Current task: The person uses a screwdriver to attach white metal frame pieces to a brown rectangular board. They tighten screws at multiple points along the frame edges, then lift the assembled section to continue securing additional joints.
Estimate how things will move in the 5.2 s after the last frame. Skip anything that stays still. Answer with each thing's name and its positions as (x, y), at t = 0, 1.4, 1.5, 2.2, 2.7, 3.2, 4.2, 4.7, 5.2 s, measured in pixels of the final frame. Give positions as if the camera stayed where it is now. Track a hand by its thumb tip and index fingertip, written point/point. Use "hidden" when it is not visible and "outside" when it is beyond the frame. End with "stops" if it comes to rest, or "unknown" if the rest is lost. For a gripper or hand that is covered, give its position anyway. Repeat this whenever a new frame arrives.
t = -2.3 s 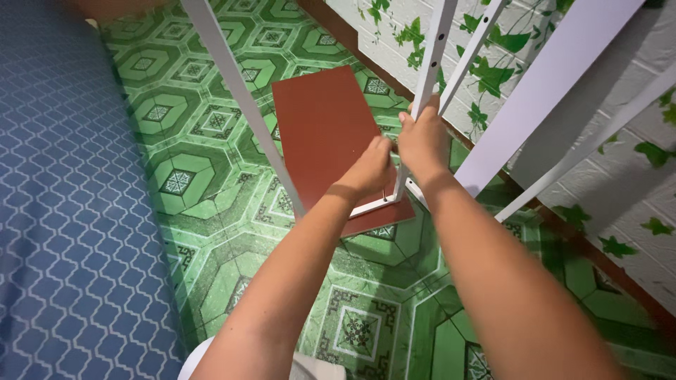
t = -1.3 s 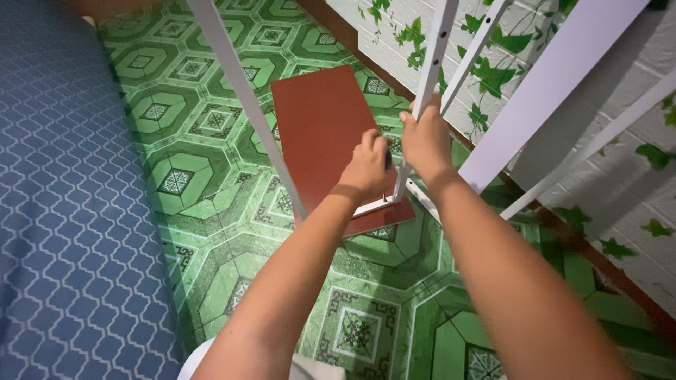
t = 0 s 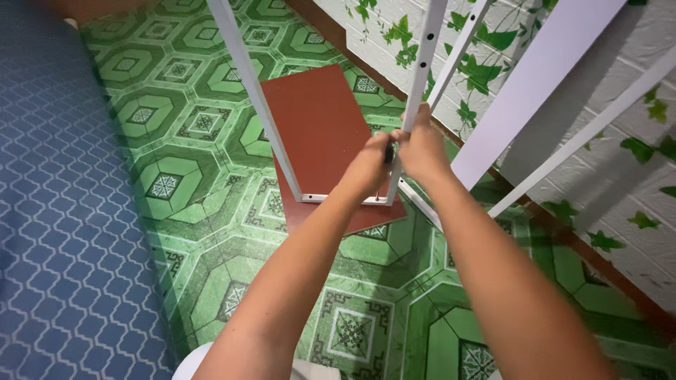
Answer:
left hand: (391, 165)/(394, 140) (393, 161)/(378, 138) stops

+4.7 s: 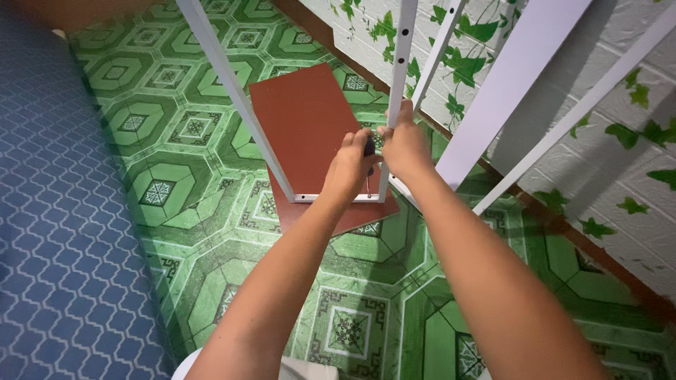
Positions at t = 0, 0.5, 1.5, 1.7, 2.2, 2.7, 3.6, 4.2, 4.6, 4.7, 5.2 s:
left hand: (378, 159)/(369, 133) (379, 161)/(371, 135) (380, 160)/(372, 134) (381, 161)/(374, 136) (380, 161)/(382, 140) (375, 166)/(382, 140) (370, 165)/(381, 137) (365, 157)/(376, 142) (373, 160)/(377, 138) (373, 159)/(374, 141) (369, 154)/(380, 138)

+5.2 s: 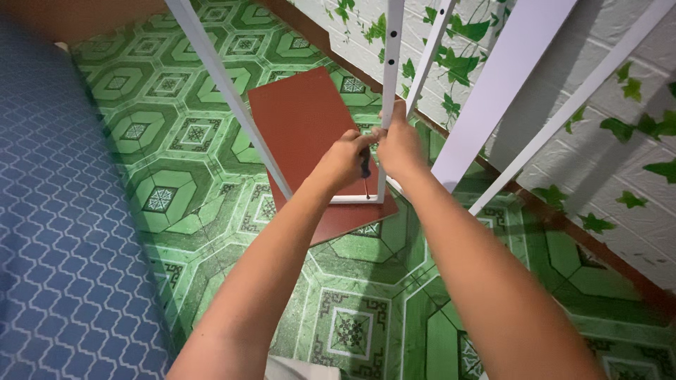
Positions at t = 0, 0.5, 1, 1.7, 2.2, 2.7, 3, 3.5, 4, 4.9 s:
screwdriver with dark blue handle: (364, 165) (365, 175) (363, 181) (369, 162) (364, 172) (372, 160) (374, 157) (366, 164) (371, 163) (364, 162)
left hand: (364, 156)/(375, 138) (363, 162)/(373, 136) (362, 164)/(359, 139) (367, 168)/(371, 129) (364, 169)/(365, 135) (377, 163)/(372, 147) (371, 163)/(377, 138) (370, 171)/(376, 145) (374, 173)/(375, 146) (369, 165)/(366, 140)

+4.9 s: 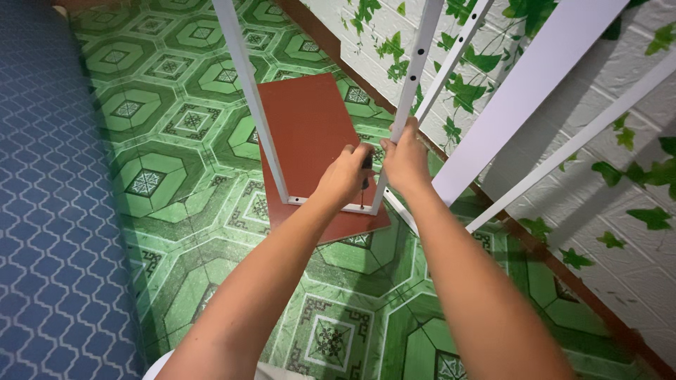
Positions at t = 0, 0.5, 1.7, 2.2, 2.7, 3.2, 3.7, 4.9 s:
left hand: (371, 174)/(371, 149) (371, 174)/(372, 149) (367, 173)/(374, 151) (366, 172)/(373, 151) (366, 174)/(372, 151) (367, 173)/(371, 149) (364, 178)/(372, 151) (354, 176)/(357, 148)

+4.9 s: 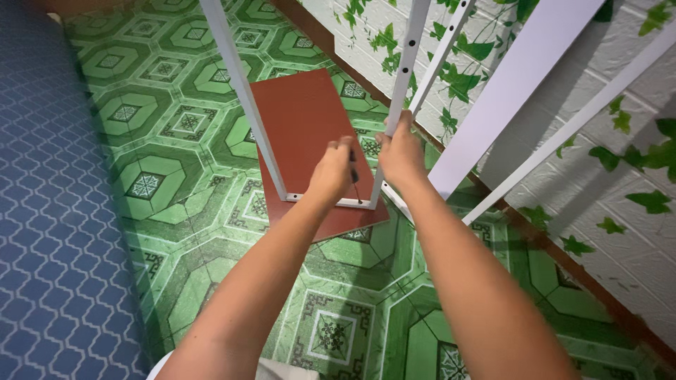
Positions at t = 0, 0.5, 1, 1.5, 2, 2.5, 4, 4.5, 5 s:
screwdriver with dark blue handle: (353, 170) (369, 162) (368, 163) (368, 164) (362, 166) (365, 162) (327, 177) (359, 161) (364, 175)
left hand: (350, 171)/(352, 144) (374, 168)/(374, 144) (374, 170)/(373, 146) (373, 169)/(367, 145) (363, 163)/(366, 137) (368, 173)/(367, 141) (328, 175)/(316, 152) (359, 183)/(371, 174) (364, 192)/(368, 187)

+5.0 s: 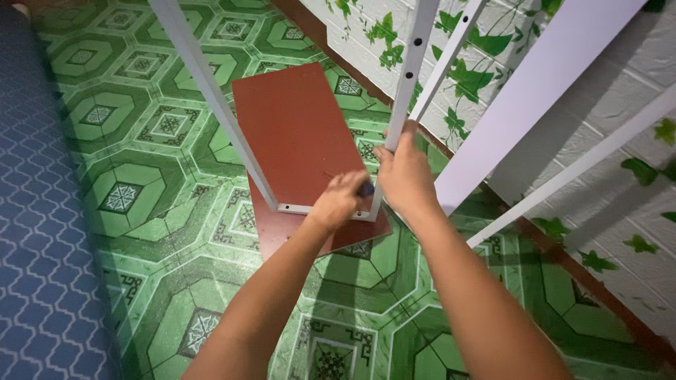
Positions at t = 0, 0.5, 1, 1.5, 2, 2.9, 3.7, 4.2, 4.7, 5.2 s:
screwdriver with dark blue handle: (363, 189) (355, 196) (357, 185) (363, 206) (395, 241) (408, 247) (429, 236) (429, 226) (443, 209) (407, 179)
white metal frame: (400, 108) (402, 110) (399, 115) (403, 107) (399, 114) (446, 125) (552, 160) (571, 164) (565, 167) (552, 190)
left hand: (364, 208)/(369, 202) (359, 214)/(359, 209) (366, 204)/(368, 197) (374, 230)/(372, 207) (414, 270)/(416, 264) (405, 266)/(409, 258) (428, 255)/(432, 235) (424, 247)/(440, 240) (428, 237)/(465, 225) (414, 204)/(439, 171)
right hand: (380, 148)/(400, 125) (381, 147)/(400, 130) (378, 146)/(398, 128) (379, 150)/(398, 130) (378, 153)/(396, 130) (413, 157)/(435, 148) (500, 188)/(529, 181) (513, 192)/(548, 185) (498, 192)/(594, 167) (411, 228)/(453, 177)

